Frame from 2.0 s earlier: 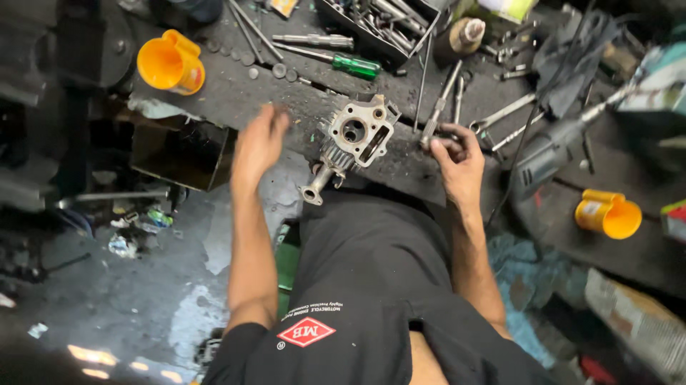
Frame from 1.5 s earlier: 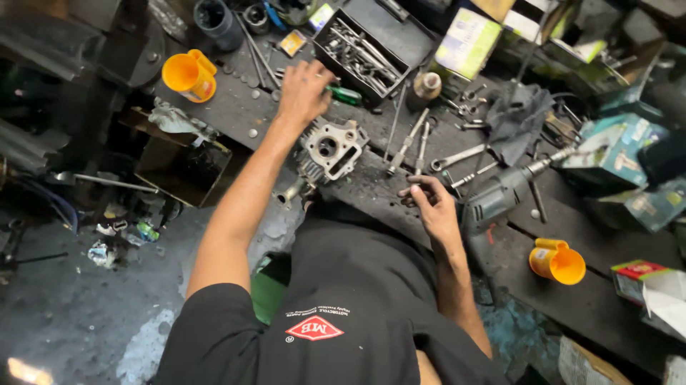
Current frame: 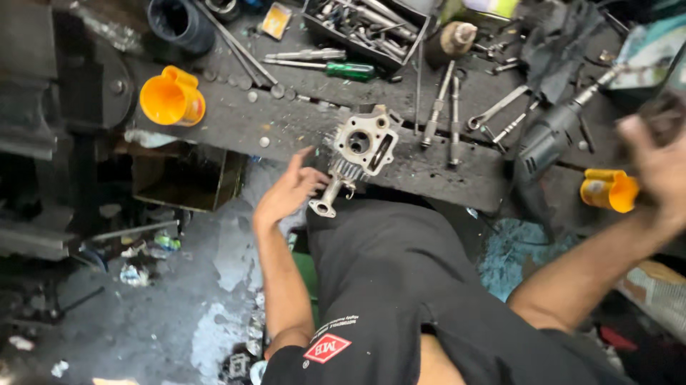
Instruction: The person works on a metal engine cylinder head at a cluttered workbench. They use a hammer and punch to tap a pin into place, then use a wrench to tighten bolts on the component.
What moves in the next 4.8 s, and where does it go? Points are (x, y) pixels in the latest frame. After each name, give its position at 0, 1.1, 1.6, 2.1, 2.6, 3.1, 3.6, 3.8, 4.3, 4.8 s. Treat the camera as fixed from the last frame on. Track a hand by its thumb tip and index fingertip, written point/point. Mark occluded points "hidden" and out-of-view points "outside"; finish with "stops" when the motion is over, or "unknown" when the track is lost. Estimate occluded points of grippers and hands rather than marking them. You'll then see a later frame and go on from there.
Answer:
metal engine cylinder head: (362, 145) (339, 138) (341, 140) (341, 134) stops
small flat metal scraper blade: hidden (368, 152) (370, 149) (372, 145) (369, 150) (371, 154) (370, 151) (370, 157) (372, 147) (379, 142)
left hand: (317, 175)/(313, 148) (365, 188)/(319, 130) (365, 189)/(319, 129) (365, 190)/(320, 128) (365, 188)/(319, 127) stops

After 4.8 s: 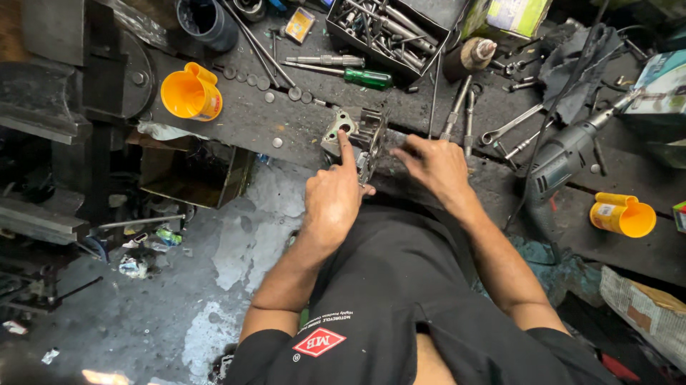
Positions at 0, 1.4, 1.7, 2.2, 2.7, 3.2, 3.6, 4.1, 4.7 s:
small flat metal scraper blade: (392, 152) (383, 157) (378, 164) (379, 164) (380, 162) (380, 158) (379, 166) (378, 169) (382, 165)
right hand: (390, 159)/(404, 156) (389, 161)/(400, 161) (385, 166)/(386, 165) (384, 164)/(386, 163) (389, 168)/(388, 162) (387, 167)/(392, 162) (381, 170)/(380, 178) (386, 169)/(390, 168) (387, 171)/(389, 167)

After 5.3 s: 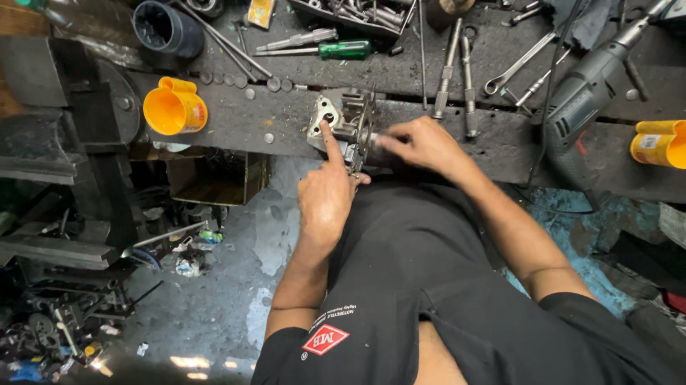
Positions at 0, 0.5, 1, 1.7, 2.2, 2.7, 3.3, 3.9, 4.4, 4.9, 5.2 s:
metal engine cylinder head: (344, 124) (343, 124) (343, 122) (342, 121) (343, 122) (345, 120) (345, 121) (342, 122) (334, 109) (337, 136) (349, 126)
small flat metal scraper blade: (374, 138) (367, 145) (368, 136) (370, 130) (371, 136) (375, 130) (416, 65) (421, 127) (432, 122) (398, 139) (394, 136)
left hand: (367, 180)/(315, 122) (367, 180)/(314, 121) (365, 178)/(313, 119) (368, 178)/(314, 118) (367, 177)/(315, 119) (375, 175)/(318, 122) (372, 175)/(316, 123) (328, 144)/(313, 94) (286, 159)/(282, 103) (343, 58)/(347, 49) (366, 97)/(348, 61)
right hand: (378, 146)/(382, 140) (377, 141)/(383, 136) (375, 141)/(380, 135) (379, 134)/(386, 124) (378, 140)/(383, 134) (379, 136)/(391, 137) (421, 86)/(432, 90) (429, 137)/(422, 147) (438, 129)/(431, 130) (405, 147)/(412, 150) (400, 145)/(409, 142)

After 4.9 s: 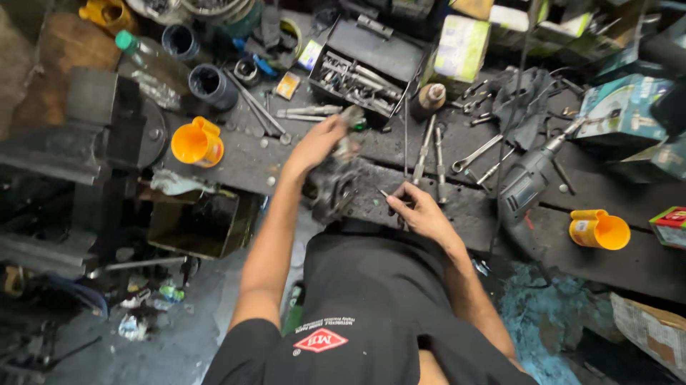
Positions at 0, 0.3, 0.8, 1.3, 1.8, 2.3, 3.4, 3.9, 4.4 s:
metal engine cylinder head: (333, 184) (346, 174) (346, 178) (349, 178) stops
small flat metal scraper blade: (384, 194) (380, 192) (380, 185) (366, 203) (370, 194) (372, 201) (370, 195) (367, 190) (372, 196)
left hand: (348, 124)/(351, 119) (362, 152)/(352, 125) (350, 180)/(350, 154) (358, 172)/(357, 151) (348, 159)/(352, 153) stops
right hand: (389, 200)/(394, 204) (385, 198)/(392, 199) (385, 192)/(391, 192) (374, 200)/(380, 198) (374, 201)/(384, 198) (373, 203)/(384, 195) (375, 201)/(383, 196) (370, 193)/(379, 188) (373, 198)/(382, 195)

